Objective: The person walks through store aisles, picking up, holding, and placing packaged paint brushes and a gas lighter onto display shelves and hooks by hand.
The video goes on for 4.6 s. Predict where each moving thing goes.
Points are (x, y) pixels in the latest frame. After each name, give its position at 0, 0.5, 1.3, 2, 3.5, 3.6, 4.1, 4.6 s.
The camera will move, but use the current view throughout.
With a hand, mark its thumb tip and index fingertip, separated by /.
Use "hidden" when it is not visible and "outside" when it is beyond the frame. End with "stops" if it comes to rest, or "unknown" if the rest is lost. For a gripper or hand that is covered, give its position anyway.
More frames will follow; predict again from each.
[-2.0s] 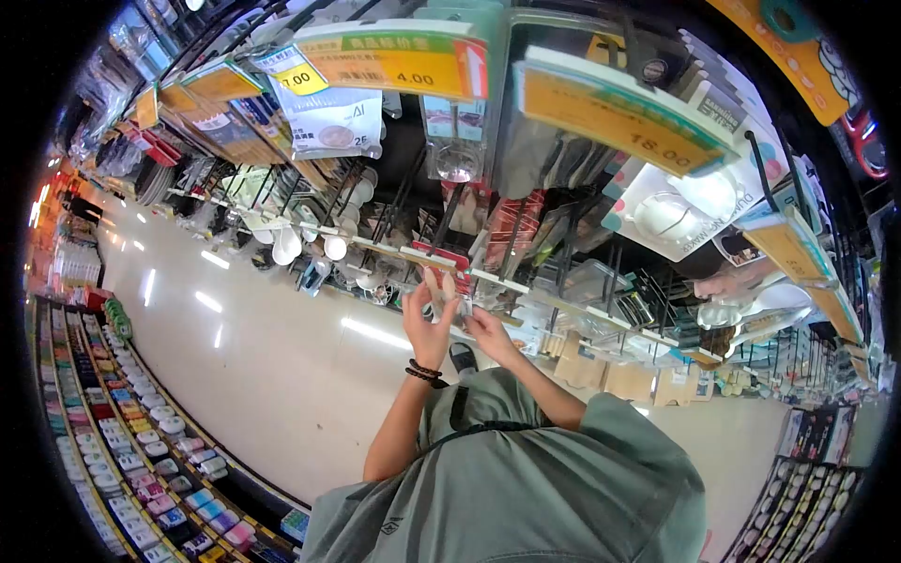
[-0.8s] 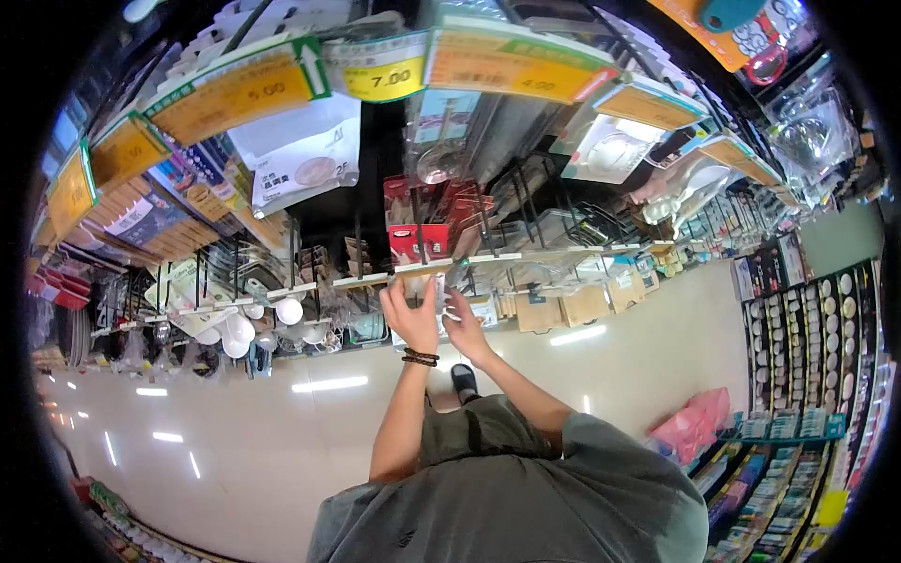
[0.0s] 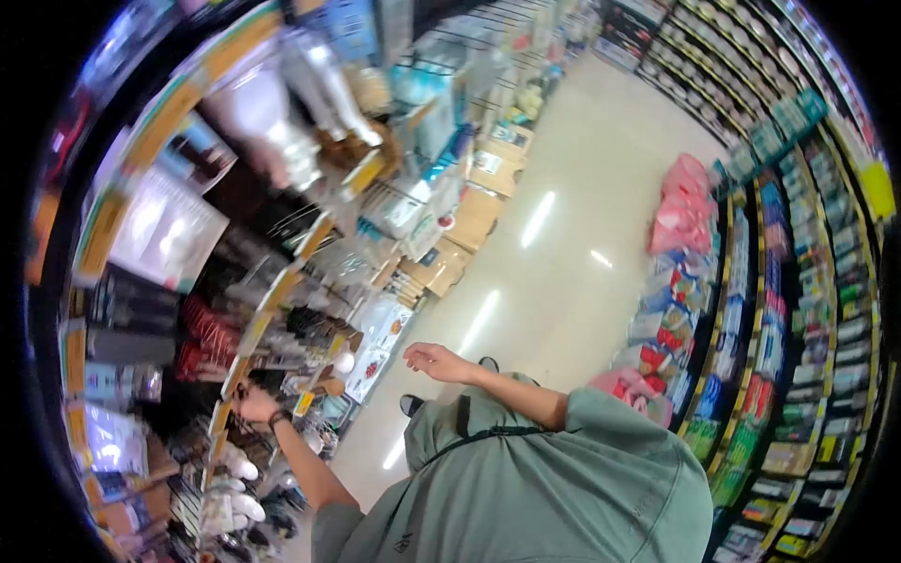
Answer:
left hand: (241, 380)/(236, 389) (457, 316)/(452, 309) (633, 140)/(634, 137) (657, 64)/(658, 63) (664, 19)/(665, 19) (664, 18)/(665, 17) (654, 10)/(654, 10) outside
right hand: (412, 362)/(404, 359) (580, 256)/(565, 258) (651, 146)/(642, 146) (658, 67)/(653, 66) (663, 25)/(660, 25) (664, 23)/(661, 22) (659, 13)/(656, 13) outside

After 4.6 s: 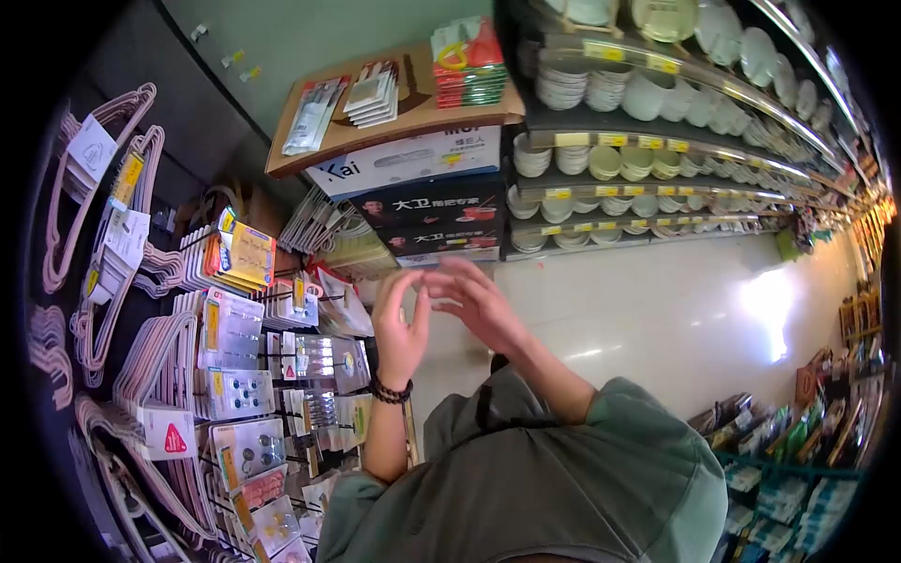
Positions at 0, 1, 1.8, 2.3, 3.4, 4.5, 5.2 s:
red carded pack of paint brushes: (370, 87) (371, 91) (409, 422) (601, 523) outside outside outside
left hand: (421, 290)/(418, 274) (383, 111)/(346, 90) (494, 423)/(465, 474) (583, 496)/(596, 524) outside outside unknown
right hand: (460, 278)/(444, 260) (392, 127)/(376, 121) (484, 437)/(457, 461) (614, 516)/(600, 548) outside outside outside

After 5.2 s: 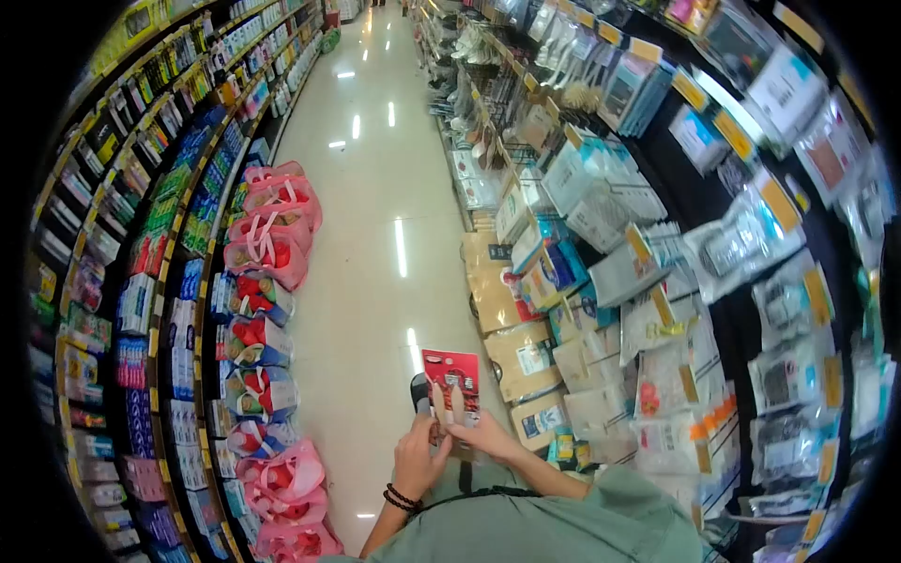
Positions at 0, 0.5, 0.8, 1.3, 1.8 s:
red carded pack of paint brushes: (453, 397) (415, 234) (405, 181) (407, 103) (430, 92)
left hand: (449, 440)/(438, 423) (405, 251)/(399, 250) (400, 193)/(395, 196) (404, 107)/(401, 110) (425, 90)/(419, 95)
right hand: (448, 425)/(445, 418) (411, 252)/(411, 256) (405, 187)/(405, 190) (408, 109)/(408, 115) (426, 101)/(425, 106)

